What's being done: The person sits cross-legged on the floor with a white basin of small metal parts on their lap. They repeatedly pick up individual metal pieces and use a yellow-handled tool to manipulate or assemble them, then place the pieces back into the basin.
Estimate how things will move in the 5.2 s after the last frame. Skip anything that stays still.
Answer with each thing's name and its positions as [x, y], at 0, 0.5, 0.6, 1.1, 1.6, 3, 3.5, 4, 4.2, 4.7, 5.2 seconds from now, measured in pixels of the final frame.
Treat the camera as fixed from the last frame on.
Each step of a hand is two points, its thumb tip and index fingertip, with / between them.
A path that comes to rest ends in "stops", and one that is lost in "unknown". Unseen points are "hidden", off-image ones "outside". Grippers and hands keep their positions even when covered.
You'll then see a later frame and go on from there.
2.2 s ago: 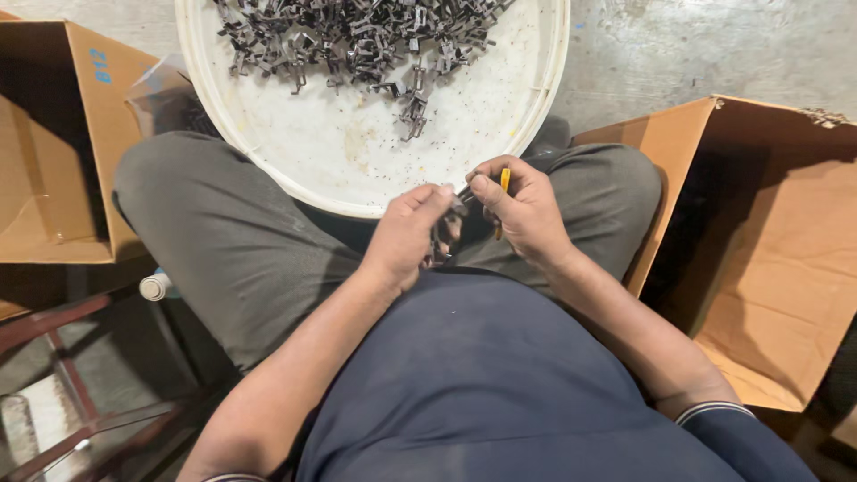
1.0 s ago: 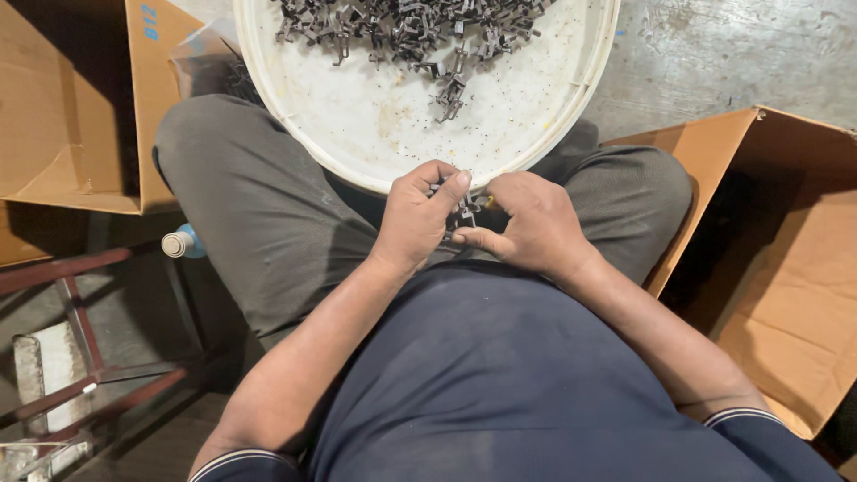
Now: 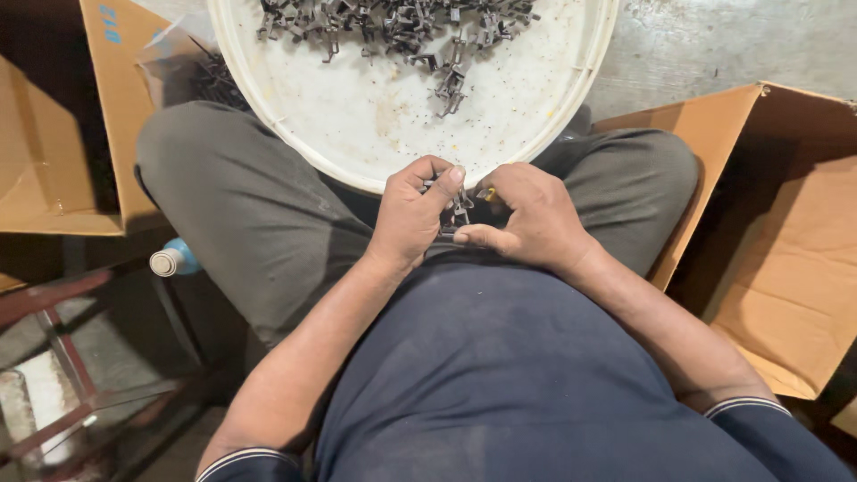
yellow-handled cutter: [490, 195] [478, 191] [474, 181] [464, 180] [464, 200] [478, 191] [476, 191] [475, 191] [475, 191] [477, 188] [468, 194]
bunch of small dark clips: [446, 217] [426, 207] [417, 202] [404, 207] [420, 220] [419, 220] hidden hidden hidden hidden [411, 197]
small dark metal clip: [461, 206] [445, 212] [441, 204] [427, 188] [439, 212] [458, 189] [461, 189] [461, 189] [462, 190] [459, 187] [426, 190]
left hand: [459, 170]/[461, 184] [451, 183]/[452, 193] [440, 175]/[442, 187] [411, 163]/[420, 169] [427, 179]/[437, 190] [442, 183]/[451, 193] [446, 184]/[455, 196] [444, 183]/[455, 195] [446, 185]/[455, 196] [444, 182]/[453, 193] [387, 146]/[410, 147]
right hand: [460, 236]/[487, 196] [458, 210]/[462, 211] [456, 192]/[462, 202] [437, 229]/[449, 174] [433, 251]/[478, 208] [437, 206]/[488, 198] [439, 207]/[488, 200] [438, 206]/[487, 198] [437, 207]/[488, 199] [441, 209]/[486, 196] [442, 199]/[432, 172]

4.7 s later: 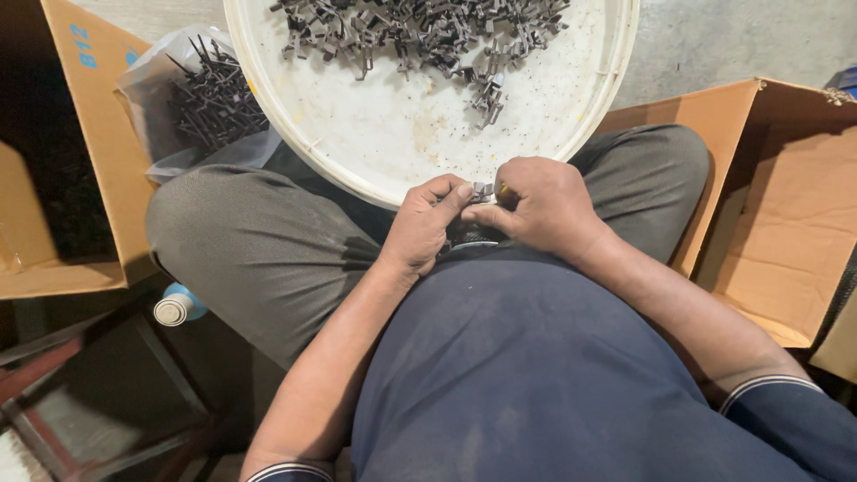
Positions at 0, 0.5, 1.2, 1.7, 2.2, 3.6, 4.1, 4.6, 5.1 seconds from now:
yellow-handled cutter: [502, 191] [499, 198] [534, 137] [504, 191] [491, 193] [505, 183] [491, 207] [504, 188] [502, 195]
bunch of small dark clips: hidden [433, 206] [421, 192] [435, 219] [430, 213] [435, 220] [432, 217] [437, 221] [440, 221]
small dark metal clip: [482, 191] [448, 198] hidden hidden hidden hidden hidden hidden hidden
small dark metal clip: [490, 110] [490, 110] [489, 105] [461, 201] [455, 207] [460, 191] [475, 208] [471, 199] [474, 199]
left hand: [467, 188]/[476, 198] [408, 158]/[427, 157] [453, 179]/[434, 187] [446, 177]/[457, 180] [450, 184]/[448, 198] [450, 187]/[451, 182] [466, 213]/[468, 208] [461, 200]/[461, 204] [463, 199]/[463, 206]
right hand: [469, 215]/[511, 198] [473, 205]/[463, 180] [487, 139]/[482, 128] [484, 200]/[476, 189] [466, 214]/[494, 196] [477, 219]/[492, 191] [469, 223]/[497, 213] [476, 204]/[510, 196] [474, 209]/[507, 202]

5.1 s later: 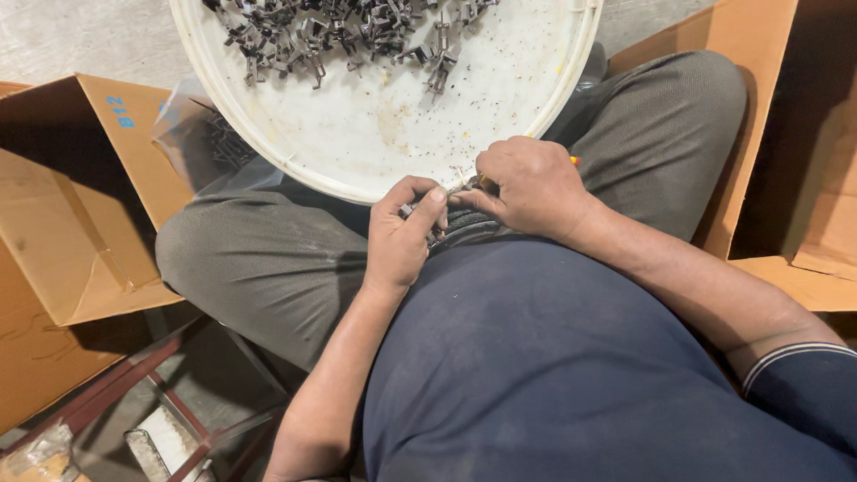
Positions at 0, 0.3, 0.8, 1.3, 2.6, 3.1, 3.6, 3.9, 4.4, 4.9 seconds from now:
yellow-handled cutter: [487, 179] [488, 180] [491, 178] [491, 181] [488, 167] [477, 192] stops
bunch of small dark clips: [420, 220] [421, 219] [426, 228] [431, 226] [412, 203] [415, 207] [417, 207] [417, 206] stops
small dark metal clip: [458, 189] [460, 189] [458, 192] [458, 190] [452, 204] [454, 209] [457, 211] [458, 209] [456, 210] [452, 206]
right hand: [458, 200]/[494, 186] [459, 199]/[497, 184] [459, 197]/[499, 182] [460, 195]/[500, 185] [466, 203]/[463, 172] [457, 239]/[492, 198] [456, 241]/[491, 202] [456, 243]/[491, 206] [462, 237]/[482, 202] [476, 203]/[459, 184]

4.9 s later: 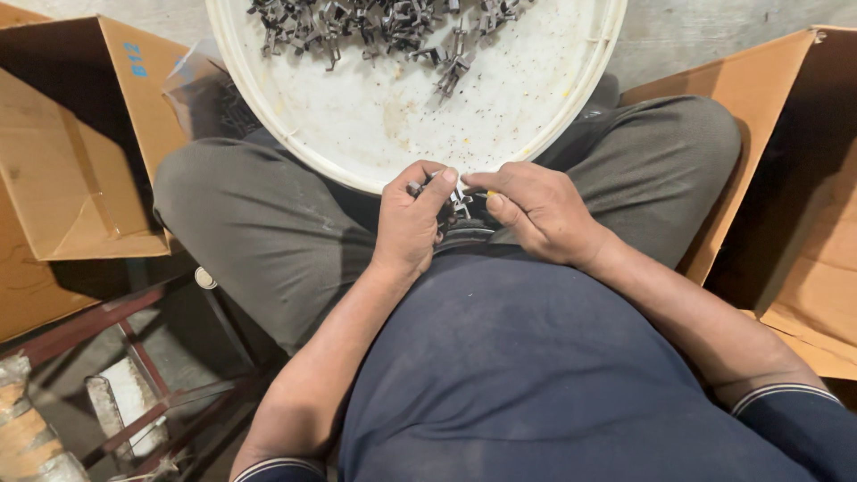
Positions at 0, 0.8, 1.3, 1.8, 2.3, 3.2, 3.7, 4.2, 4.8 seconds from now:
yellow-handled cutter: [491, 197] [497, 205] [500, 176] [499, 191] [500, 213] [512, 186] [496, 183] stops
bunch of small dark clips: [419, 193] [423, 193] [422, 196] [437, 219] [440, 225] [422, 204] [441, 223] [443, 225] [445, 231]
small dark metal clip: [459, 202] [463, 204] [461, 206] [467, 205] [474, 209] [468, 209] [476, 198] [480, 191] [480, 190]
left hand: [450, 172]/[453, 183] [455, 175]/[459, 184] [453, 175]/[459, 179] [450, 182]/[459, 181] [454, 188]/[462, 188] [459, 189]/[462, 189] [468, 194]/[474, 194] stops
right hand: [486, 201]/[472, 180] [484, 212]/[475, 193] [496, 184]/[490, 169] [475, 247]/[491, 191] [468, 249]/[495, 211] [491, 203]/[483, 194] [462, 215]/[502, 184] [461, 208]/[511, 193] [464, 209]/[514, 195]

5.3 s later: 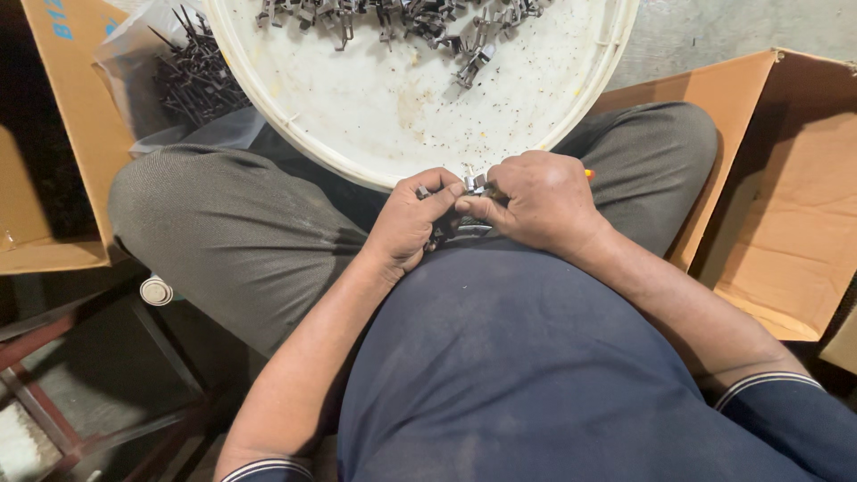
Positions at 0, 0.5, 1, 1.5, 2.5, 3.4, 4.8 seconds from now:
yellow-handled cutter: [498, 189] [497, 189] [501, 181] [507, 182] [489, 178] [490, 181] [534, 93]
bunch of small dark clips: [437, 228] [435, 226] [433, 218] [435, 215] [421, 202] [426, 213] [408, 174]
small dark metal clip: [475, 185] [475, 189] [471, 193] [465, 199] [460, 186] [468, 192] hidden
left hand: [460, 187]/[464, 196] [460, 189]/[464, 197] [458, 186]/[460, 189] [457, 185]/[455, 184] [446, 179]/[440, 175] [453, 186]/[447, 183] [430, 155]/[411, 137]
right hand: [459, 207]/[502, 197] [460, 208]/[507, 194] [473, 209]/[480, 191] [484, 206]/[477, 191] [457, 219]/[497, 183] [460, 220]/[502, 186] [473, 93]/[500, 79]

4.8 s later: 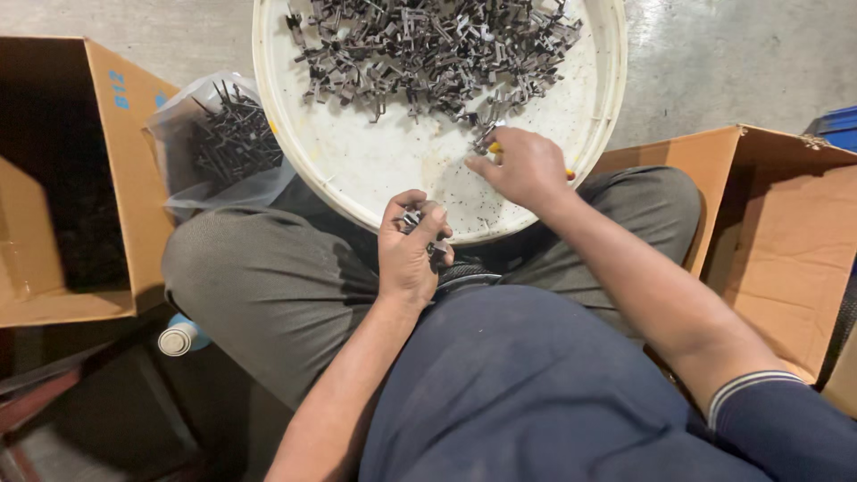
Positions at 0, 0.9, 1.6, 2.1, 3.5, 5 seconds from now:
yellow-handled cutter: [525, 159] [521, 206] [501, 221] [508, 234] [469, 257] [471, 255]
bunch of small dark clips: [419, 228] [432, 242] [437, 256] [429, 240] stops
small dark metal clip: [483, 139] [458, 214] [464, 237] [448, 242] stops
left hand: [439, 211]/[422, 196] [452, 221]/[455, 218] [453, 223]/[455, 230] [455, 233]/[448, 246] stops
right hand: [473, 159]/[495, 147] [496, 204]/[486, 194] [485, 230]/[487, 221] [506, 245]/[492, 243] [474, 263]/[474, 272] [477, 257]/[477, 267]

